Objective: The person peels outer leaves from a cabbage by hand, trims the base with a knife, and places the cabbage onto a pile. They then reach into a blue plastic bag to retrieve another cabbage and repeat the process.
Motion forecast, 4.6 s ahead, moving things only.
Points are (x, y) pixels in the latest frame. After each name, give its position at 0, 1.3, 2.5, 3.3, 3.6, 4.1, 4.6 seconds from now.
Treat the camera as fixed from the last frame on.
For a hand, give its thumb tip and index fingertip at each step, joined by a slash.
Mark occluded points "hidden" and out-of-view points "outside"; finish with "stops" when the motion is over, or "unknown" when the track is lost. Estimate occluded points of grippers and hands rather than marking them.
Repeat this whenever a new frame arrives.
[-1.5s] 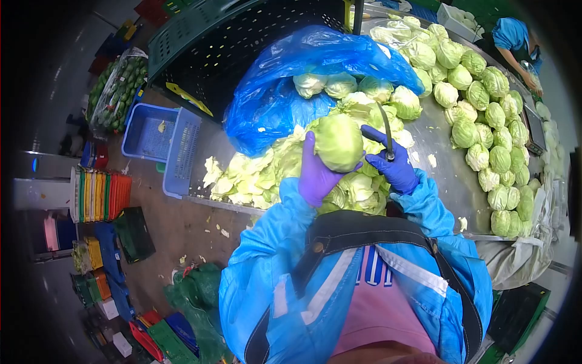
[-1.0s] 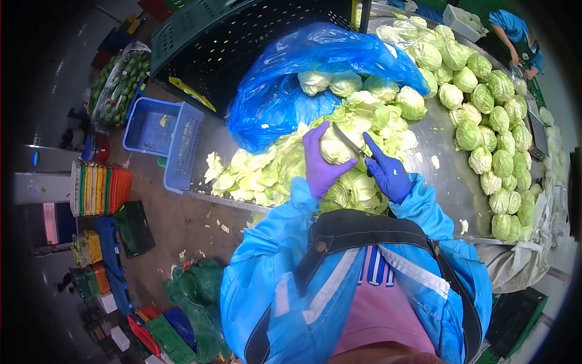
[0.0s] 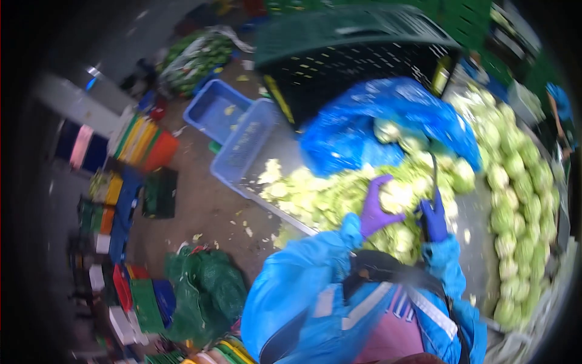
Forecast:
curved knife: (435, 180) (430, 192) (450, 193) (400, 202) (400, 197) (432, 193) (442, 189)
left hand: (405, 217)/(389, 178) (386, 195)/(389, 178) (384, 184)/(402, 181) (403, 216)/(396, 176) (403, 216)/(394, 178) (405, 221)/(399, 182) (403, 219)/(393, 177)
right hand: (420, 200)/(432, 182) (411, 222)/(417, 190) (421, 208)/(431, 189) (409, 221)/(420, 195) (408, 217)/(419, 192) (429, 202)/(430, 185) (422, 216)/(432, 186)

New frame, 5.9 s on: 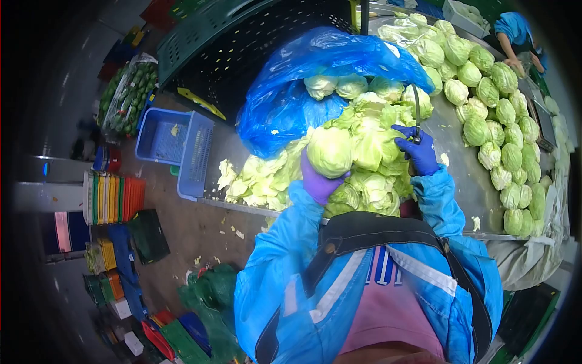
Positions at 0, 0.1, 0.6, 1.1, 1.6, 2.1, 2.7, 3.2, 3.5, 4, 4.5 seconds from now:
curved knife: (417, 114) (429, 120) (395, 151) (476, 148) (477, 107) (439, 122) (385, 110) (395, 129) (366, 138) (369, 139) (405, 130)
green cabbage: (330, 151) (335, 149) (339, 152) (480, 125) (497, 128) stops
large green cabbage: (320, 86) (320, 86) (320, 86) (320, 86) (320, 86) (324, 81) (329, 127) (347, 147) (354, 145) (357, 142) (323, 127)
left hand: (350, 170)/(319, 137) (352, 166)/(333, 136) (333, 147)/(346, 135) (359, 142)/(375, 136) (345, 98)/(338, 86) (331, 90)/(326, 70) (287, 118)/(319, 107) (336, 154)/(336, 128) (365, 169)/(344, 124) (369, 165)/(339, 121) (302, 129)/(341, 120)
right hand: (398, 141)/(404, 138) (405, 137)/(412, 135) (374, 167)/(371, 126) (493, 129)/(484, 125) (467, 104)/(461, 98) (428, 126)/(422, 121) (373, 141)/(368, 110) (379, 163)/(377, 129) (387, 157)/(383, 136) (385, 155)/(385, 133) (399, 142)/(398, 128)

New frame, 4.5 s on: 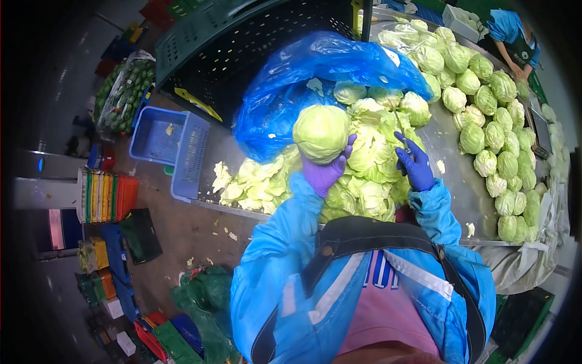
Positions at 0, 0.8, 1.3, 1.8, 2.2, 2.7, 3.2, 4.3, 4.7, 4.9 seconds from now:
curved knife: (404, 138) (448, 154) (490, 144) (519, 136) (520, 134) (434, 133) (388, 125) (371, 152) (366, 140) (379, 136)
large green cabbage: (322, 133) (433, 128) (517, 140) (517, 136) (516, 143) stops
pale cabbage: (349, 92) (349, 92) (349, 92) (349, 92) (356, 88) (341, 84) (355, 133) (361, 146) stops
blue plastic bag: (307, 83) (307, 83) (307, 83) (316, 62) (313, 81) (309, 83) stops
left hand: (301, 134)/(341, 126) (368, 142)/(380, 129) (330, 95)/(329, 88) (355, 59)/(348, 59) (367, 90)/(356, 75) (332, 74)/(341, 73) (344, 136)/(342, 118) (369, 163)/(348, 129) (370, 165)/(347, 133) (364, 167)/(343, 134)
right hand: (398, 150)/(397, 136) (448, 147)/(429, 139) (515, 139)/(517, 144) (505, 139)/(520, 140) (505, 137)/(516, 136) (423, 132)/(421, 120) (365, 154)/(373, 122) (386, 169)/(386, 149) (379, 158)/(379, 138) (390, 149)/(389, 131)

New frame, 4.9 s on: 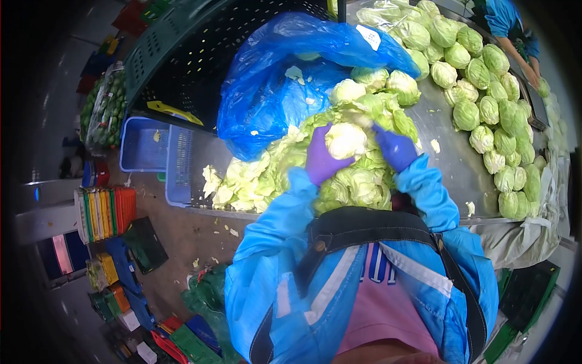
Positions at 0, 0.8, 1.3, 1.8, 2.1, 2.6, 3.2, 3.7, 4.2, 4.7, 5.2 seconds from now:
curved knife: (366, 123) (341, 140) (365, 121) (376, 121) (380, 130) (341, 145) (392, 103) (338, 137) (373, 141) (385, 119) (420, 145)
pale cabbage: (346, 141) (341, 147) (338, 160) (344, 149) (335, 141) (339, 138) (331, 151) (344, 158) (353, 167) (316, 137) (399, 123)
left hand: (353, 158)/(327, 125) (356, 164)/(322, 129) (350, 180)/(322, 139) (342, 172)/(310, 129) (343, 162)/(325, 125) (352, 157)/(325, 124) (342, 174)/(317, 137) (341, 167)/(341, 141) (347, 178)/(360, 151) (299, 152)/(315, 125) (368, 157)/(372, 138)
right hand: (379, 136)/(376, 116) (356, 157)/(355, 132) (366, 131)/(365, 121) (368, 158)/(364, 126) (363, 141)/(363, 123) (356, 160)/(360, 129) (394, 118)/(391, 112) (345, 171)/(344, 129) (368, 148)/(367, 135) (372, 145)/(377, 117) (419, 133)/(402, 117)

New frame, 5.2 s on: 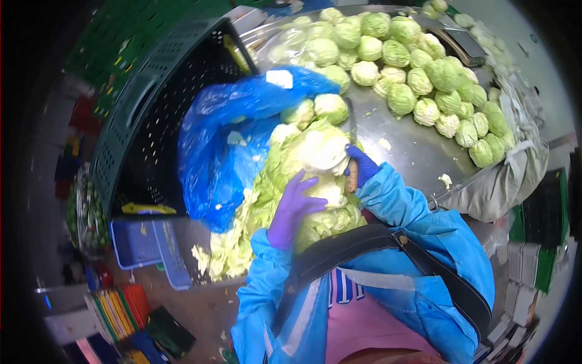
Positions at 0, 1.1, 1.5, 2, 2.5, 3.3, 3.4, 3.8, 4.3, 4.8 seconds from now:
curved knife: (353, 159) hidden hidden hidden hidden (296, 196) (305, 175) (294, 179) (294, 185) (294, 179)
pale cabbage: (325, 150) (474, 120) (466, 109) stops
green and white cabbage: (331, 109) (331, 109) (331, 109) (331, 107) (338, 147) (288, 201) (288, 200) (285, 187) (281, 187) (287, 188)
left hand: (303, 196)/(307, 174) (282, 196)/(286, 178) (278, 158)/(272, 145) (294, 158)/(291, 145) (310, 171)/(285, 134) (303, 217)/(283, 181) (301, 218)/(278, 182) (302, 194)/(267, 172) (296, 195)/(269, 173) (304, 196)/(268, 176)
right hand: (344, 150)/(328, 141) (476, 121)/(466, 117) (409, 79)/(407, 72) (329, 115)/(338, 94) (341, 132)/(324, 125) (303, 217)/(296, 209) (311, 201)/(312, 197) (318, 190)/(317, 177) (319, 186)/(316, 178) (318, 184)/(317, 177)

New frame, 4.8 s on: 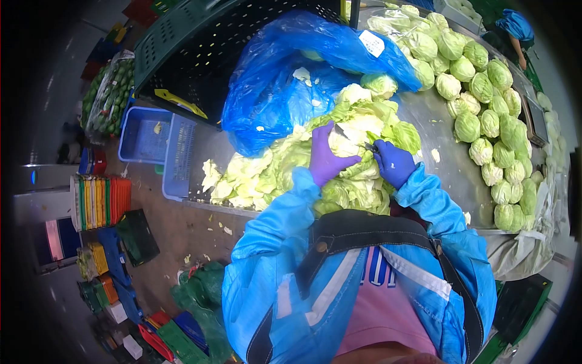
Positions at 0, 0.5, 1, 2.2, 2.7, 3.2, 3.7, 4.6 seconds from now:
curved knife: (355, 139) (372, 135) (379, 121) (395, 116) (382, 124) (378, 114) (394, 128) (406, 184)
green and white cabbage: (346, 144) (346, 151) (336, 149) (322, 141) (315, 137) (327, 157) (354, 152) (407, 149)
left hand: (357, 161)/(332, 124) (359, 170)/(329, 134) (349, 163)/(317, 135) (339, 159)/(300, 128) (307, 143)/(303, 127) (311, 151)/(319, 129) (319, 133)/(344, 128) (393, 183)/(383, 109)
right hand: (376, 156)/(377, 149) (375, 154)/(373, 131) (377, 133)/(378, 118) (388, 156)/(382, 132) (379, 154)/(373, 138) (359, 153)/(359, 133) (373, 171)/(368, 120) (398, 145)/(394, 129)

